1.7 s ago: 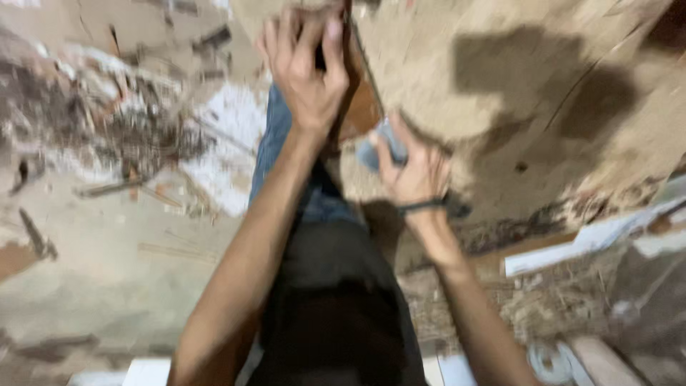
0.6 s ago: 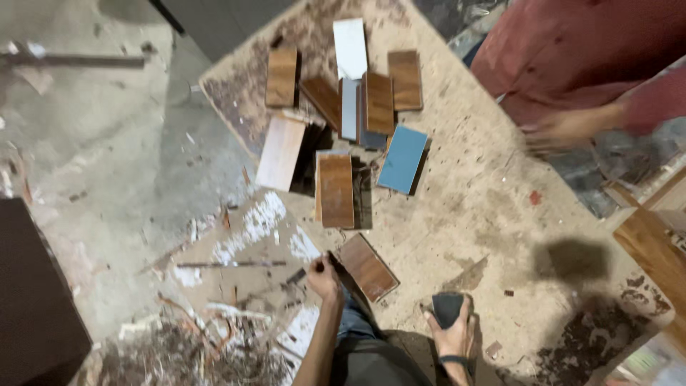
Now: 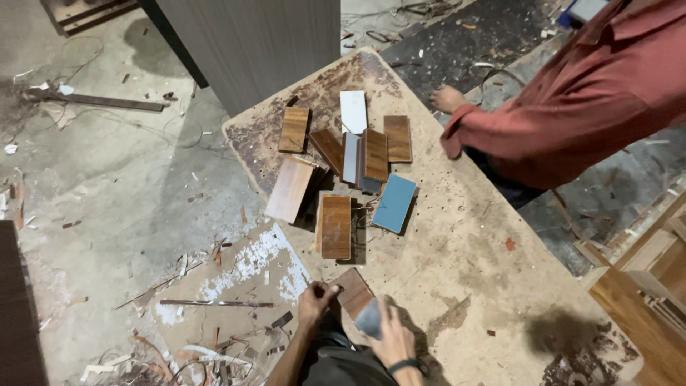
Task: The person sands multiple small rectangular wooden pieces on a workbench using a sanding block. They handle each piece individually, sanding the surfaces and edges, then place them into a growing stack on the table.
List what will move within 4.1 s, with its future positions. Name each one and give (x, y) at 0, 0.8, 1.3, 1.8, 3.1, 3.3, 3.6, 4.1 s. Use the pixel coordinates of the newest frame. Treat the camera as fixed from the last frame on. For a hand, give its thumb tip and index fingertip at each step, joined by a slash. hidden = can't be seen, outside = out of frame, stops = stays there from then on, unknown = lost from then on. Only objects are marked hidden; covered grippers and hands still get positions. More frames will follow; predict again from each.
metal scraper with black handle: (370, 320) (362, 324) (356, 363) (350, 356) outside outside outside outside
reddish-brown wooden piece: (354, 292) (403, 263) stops
golden wood-grain piece: (294, 130) (294, 130) (303, 149) (253, 133) (340, 365) (341, 362) (336, 360) (363, 343)
left hand: (336, 290)/(325, 291) (285, 156)/(272, 147) (308, 163)/(284, 141) (272, 159)/(253, 138) (343, 348)/(364, 360) (336, 348)/(364, 355) (333, 340)/(356, 352) (349, 342)/(385, 316)
right hand: (364, 339)/(383, 298) (355, 334)/(387, 314) (347, 362)/(372, 369) (324, 348)/(357, 362) outside outside outside outside

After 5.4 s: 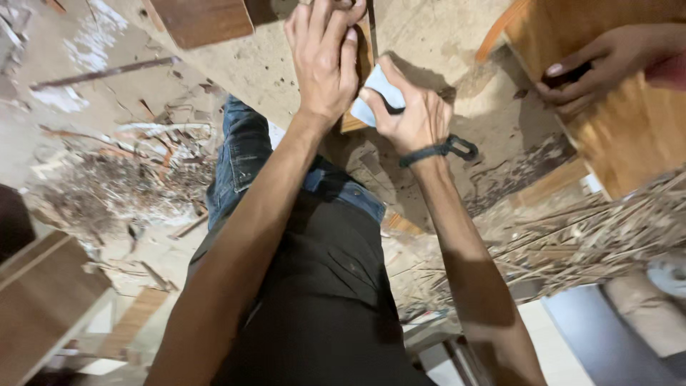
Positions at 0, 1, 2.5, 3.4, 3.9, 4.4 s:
metal scraper with black handle: (377, 94) (348, 42) (339, 36) (399, 149) (402, 131) (405, 170)
golden wood-grain piece: (357, 75) (277, 100) (300, 97) (340, 110) (335, 118) (310, 87)
left hand: (348, 33)/(353, 9) (337, 53)/(329, 28) (265, 50)/(217, 25) (320, 123)/(371, 79) (335, 124)/(358, 72) (375, 166)/(382, 72)
right hand: (364, 92)/(384, 57) (344, 50)/(343, 8) (331, 21)/outside (422, 132)/(393, 161) (406, 98)/(403, 137) (390, 191)/(421, 141)

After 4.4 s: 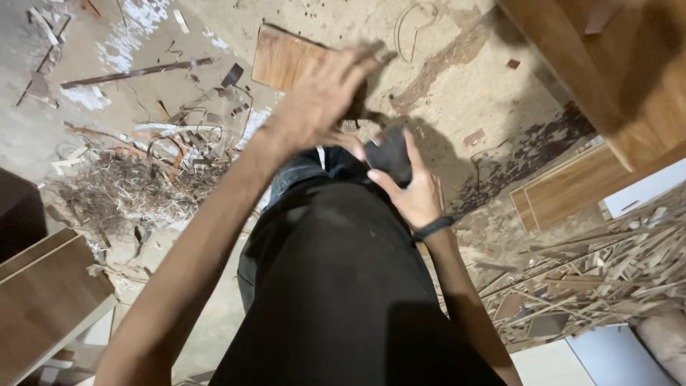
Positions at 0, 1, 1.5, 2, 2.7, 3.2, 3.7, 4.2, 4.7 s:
metal scraper with black handle: (390, 157) (337, 88) (274, 49) (344, 66) (322, 50) (330, 95) (338, 10) (512, 165) (476, 150)
golden wood-grain piece: (300, 64) (273, 79) (279, 76) (259, 73) (275, 73) (287, 54) (298, 73) (342, 110) (314, 139)
left hand: (360, 148)/(369, 54) (255, 16)/(255, 11) (243, 69)/(243, 79) (289, 9)/(278, 3) (227, 71)/(201, 66) (271, 25)/(266, 5) (264, 29)/(223, 6) (304, 96)/(270, 103) (341, 167)/(271, 121)
right hand: (374, 176)/(408, 130) (317, 88)/(324, 41) (259, 51)/(238, 4) (317, 67)/(326, 21) (305, 55)/(300, 8) (303, 84)/(314, 41) (318, 2)/outside (505, 169)/(541, 163) (356, 141)/(365, 88)

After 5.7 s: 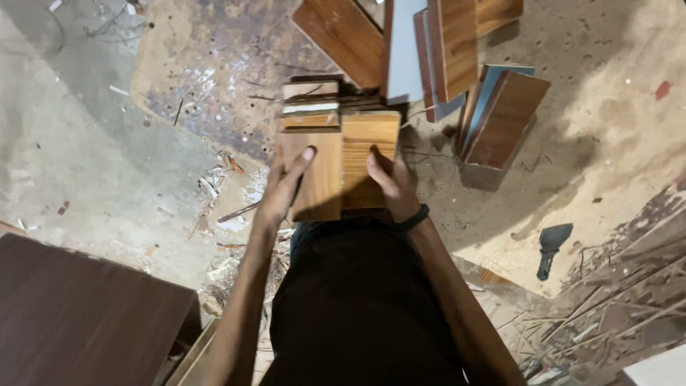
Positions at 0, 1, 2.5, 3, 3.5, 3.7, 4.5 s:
golden wood-grain piece: (370, 159) (388, 195) (378, 180) (379, 187) (396, 196) (423, 206) (425, 194)
left hand: (314, 153)/(286, 128) (417, 214)/(350, 159) (399, 205)/(369, 152) (401, 214)/(370, 161) (405, 217)/(383, 159) (387, 208)/(386, 157) (395, 201)/(393, 166)
right hand: (378, 159)/(372, 143) (414, 158)/(411, 156) (444, 221)/(433, 230) (452, 197)/(434, 194) (461, 186)/(442, 194) (448, 203)/(439, 209) (403, 202)/(451, 201)

